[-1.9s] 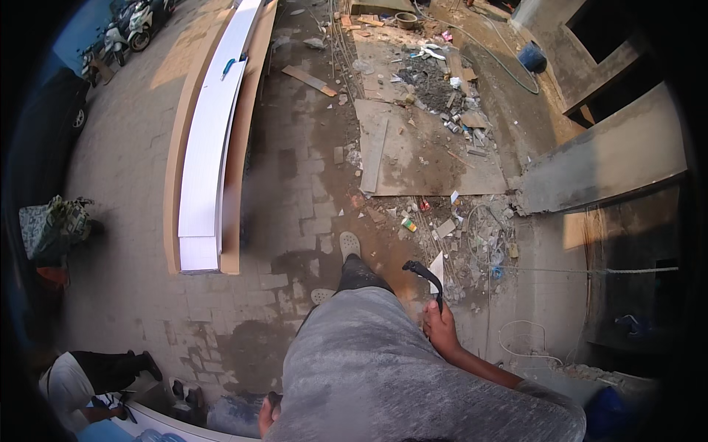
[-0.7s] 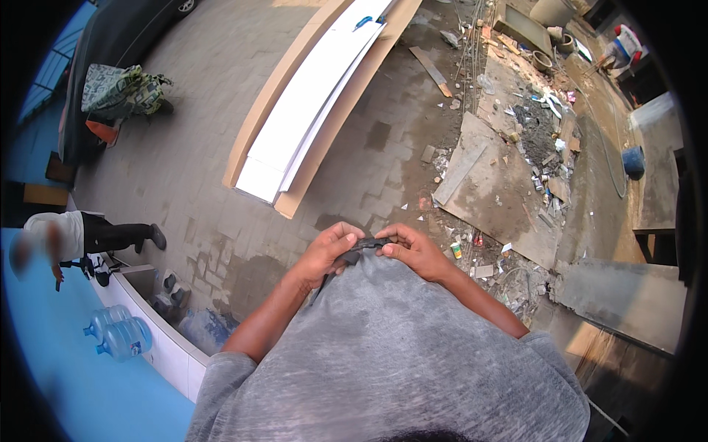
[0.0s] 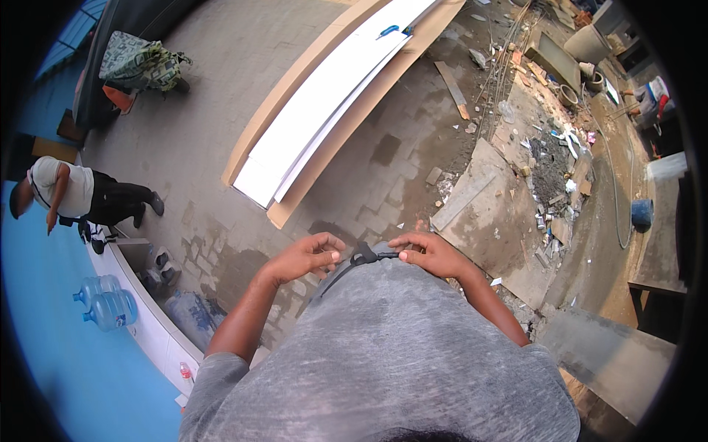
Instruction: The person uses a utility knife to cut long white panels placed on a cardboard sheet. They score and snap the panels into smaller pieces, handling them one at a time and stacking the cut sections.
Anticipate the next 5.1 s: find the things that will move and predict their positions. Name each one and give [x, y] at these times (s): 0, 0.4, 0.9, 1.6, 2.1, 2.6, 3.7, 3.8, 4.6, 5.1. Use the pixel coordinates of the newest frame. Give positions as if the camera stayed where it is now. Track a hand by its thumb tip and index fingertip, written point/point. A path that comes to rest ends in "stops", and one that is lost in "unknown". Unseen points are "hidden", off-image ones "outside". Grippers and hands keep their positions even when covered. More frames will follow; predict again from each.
blue utility knife: [387, 31] [387, 31] [387, 31] [387, 31] [383, 33] [414, 17] outside outside outside outside
short white panel: [310, 102] [310, 102] [310, 102] [310, 102] [334, 95] [348, 75] outside outside outside outside
left hand: [343, 252]/[347, 246] [366, 242]/[364, 236] [339, 157]/[338, 165] [347, 92]/[346, 101] [339, 102]/[351, 118] [336, 93]/[341, 98] outside outside outside outside
right hand: [399, 256]/[392, 245] [364, 229]/[375, 228] [401, 145]/[409, 141] [403, 28]/[405, 28] [390, 34]/[385, 34] [411, 22]/[413, 24] outside outside/[492, 2] outside outside

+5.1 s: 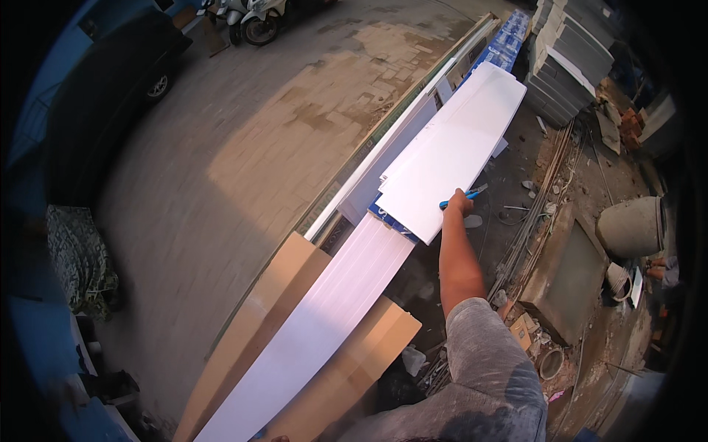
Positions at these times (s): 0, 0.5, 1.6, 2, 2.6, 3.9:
blue utility knife: [465, 198] [399, 275] outside hidden hidden hidden
short white panel: [456, 149] [428, 204] stops
left hand: [284, 432]/[288, 435] outside outside outside outside outside
right hand: [457, 188]/[461, 196] [389, 276]/[398, 267] [225, 440]/[220, 434] outside outside outside

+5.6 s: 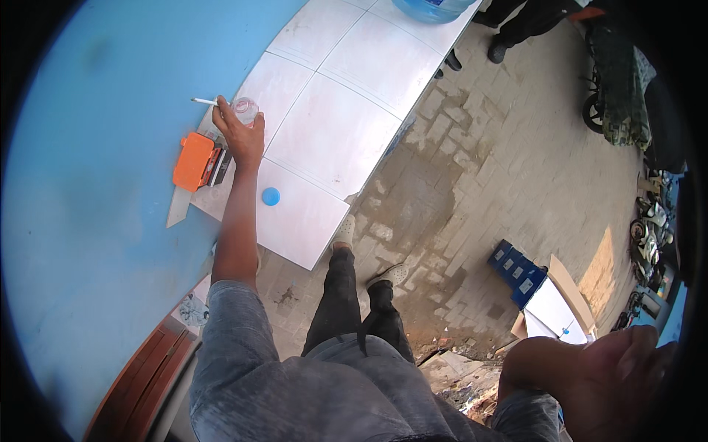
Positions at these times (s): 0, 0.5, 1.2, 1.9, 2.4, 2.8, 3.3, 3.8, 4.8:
long white panel: hidden [575, 341] [575, 341] [575, 341] [575, 341] [575, 341] [577, 340] [581, 339] [569, 325]
small clear plastic bottle with red label: [244, 112] [231, 119] hidden hidden hidden hidden hidden hidden [456, 250]
white cigarette: [205, 102] [196, 124] outside [570, 360] stops
left hand: [259, 113]/[218, 97] [246, 126]/[217, 119] outside [567, 407]/[562, 404] [563, 352]/[560, 353] [555, 337]/[551, 335] [552, 327]/[549, 327] [550, 320]/[547, 317] [553, 302]/[558, 291]

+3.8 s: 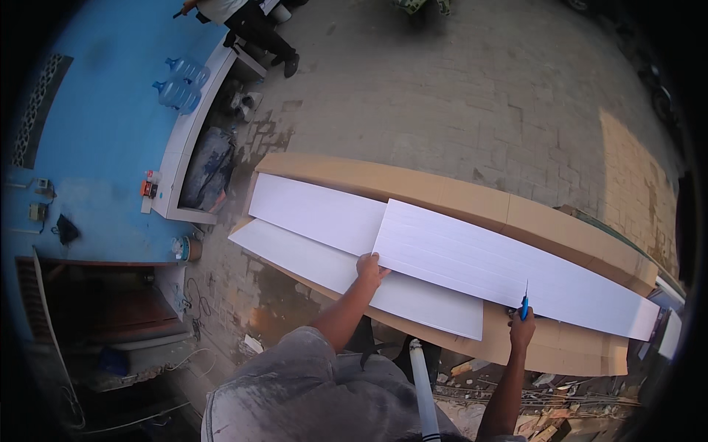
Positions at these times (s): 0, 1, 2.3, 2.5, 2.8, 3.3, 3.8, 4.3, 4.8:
blue utility knife: [524, 305] hidden [375, 289] [386, 292] [475, 280] [510, 292] [484, 276] [474, 297] [482, 293]
long white panel: [520, 276] [391, 240] [504, 270] stops
short glossy white panel: [343, 276] [343, 276] [318, 235] [332, 240] [341, 237] [347, 236] [362, 233] [385, 238] [391, 242]
left hand: [377, 253]/[377, 253] [332, 214]/[322, 193] [257, 226]/[279, 214] [266, 236]/[281, 230] [278, 222]/[263, 221] [300, 204]/[282, 196] [292, 206]/[276, 197] [469, 246]/[473, 229] [475, 243]/[473, 226]
right hand: [518, 312]/[518, 312] [392, 306]/[389, 299] [380, 277]/[371, 266] [387, 291]/[376, 278] [466, 282]/[479, 275] [499, 288]/[504, 292] [476, 276]/[484, 277] [468, 296]/[477, 295] [476, 294]/[489, 291]

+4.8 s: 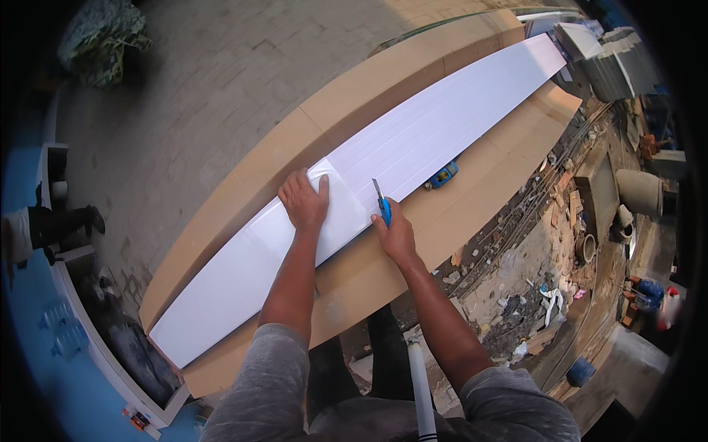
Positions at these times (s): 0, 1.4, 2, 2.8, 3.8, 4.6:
blue utility knife: [383, 207] [388, 225] [402, 223] [404, 240] [439, 188] [347, 294]
long white panel: [376, 166] [376, 166] [376, 166] [376, 166] [323, 202] [254, 260]
short glossy white panel: [260, 265] [260, 269] [260, 252] [271, 287] [263, 324] [263, 324]
left hand: [323, 178]/[303, 168] [333, 176]/[310, 168] [321, 175]/[300, 166] [270, 268]/[250, 259] [244, 305]/[258, 289] [179, 360]/[189, 332]
right hand: [377, 216]/[387, 199] [397, 236]/[389, 218] [406, 236]/[409, 231] [395, 247]/[402, 245] [430, 178]/[427, 177] [328, 290]/[313, 269]

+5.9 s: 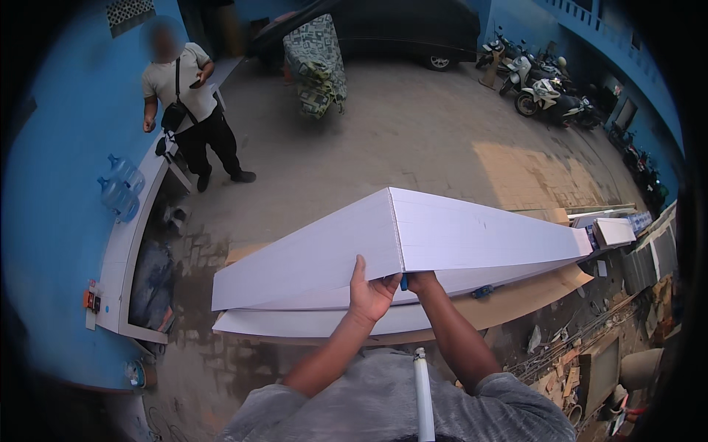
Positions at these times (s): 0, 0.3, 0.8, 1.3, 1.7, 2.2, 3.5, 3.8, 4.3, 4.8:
blue utility knife: [405, 282] [405, 271] [407, 267] [424, 287] [378, 189] [402, 222] [388, 283] [398, 277] [393, 269] [397, 266]
long white panel: [426, 232] [426, 221] [430, 216] [426, 222] [424, 225] [426, 224] [414, 230] [417, 229] [416, 221] [423, 213]
folded blue banknote: hidden hidden [195, 133] [195, 133] [195, 133] [372, 222] [374, 290] [377, 287] [376, 279] [384, 271]
left hand: [360, 253]/[381, 249] [350, 252]/[370, 247] [351, 249]/[369, 244] [348, 248]/[366, 244] [347, 249]/[364, 246] [340, 252]/[362, 255] [359, 252]/[370, 256] [360, 252]/[370, 254] [356, 242]/[367, 244] [357, 234]/[371, 235]
right hand: [410, 241]/[396, 240] [410, 232]/[395, 230] [411, 228]/[395, 227] [415, 290]/[414, 291] [356, 187]/[362, 185] [380, 224]/[381, 225] [392, 242]/[380, 245] [400, 233]/[386, 231] [399, 229]/[388, 223] [402, 229]/[385, 232]

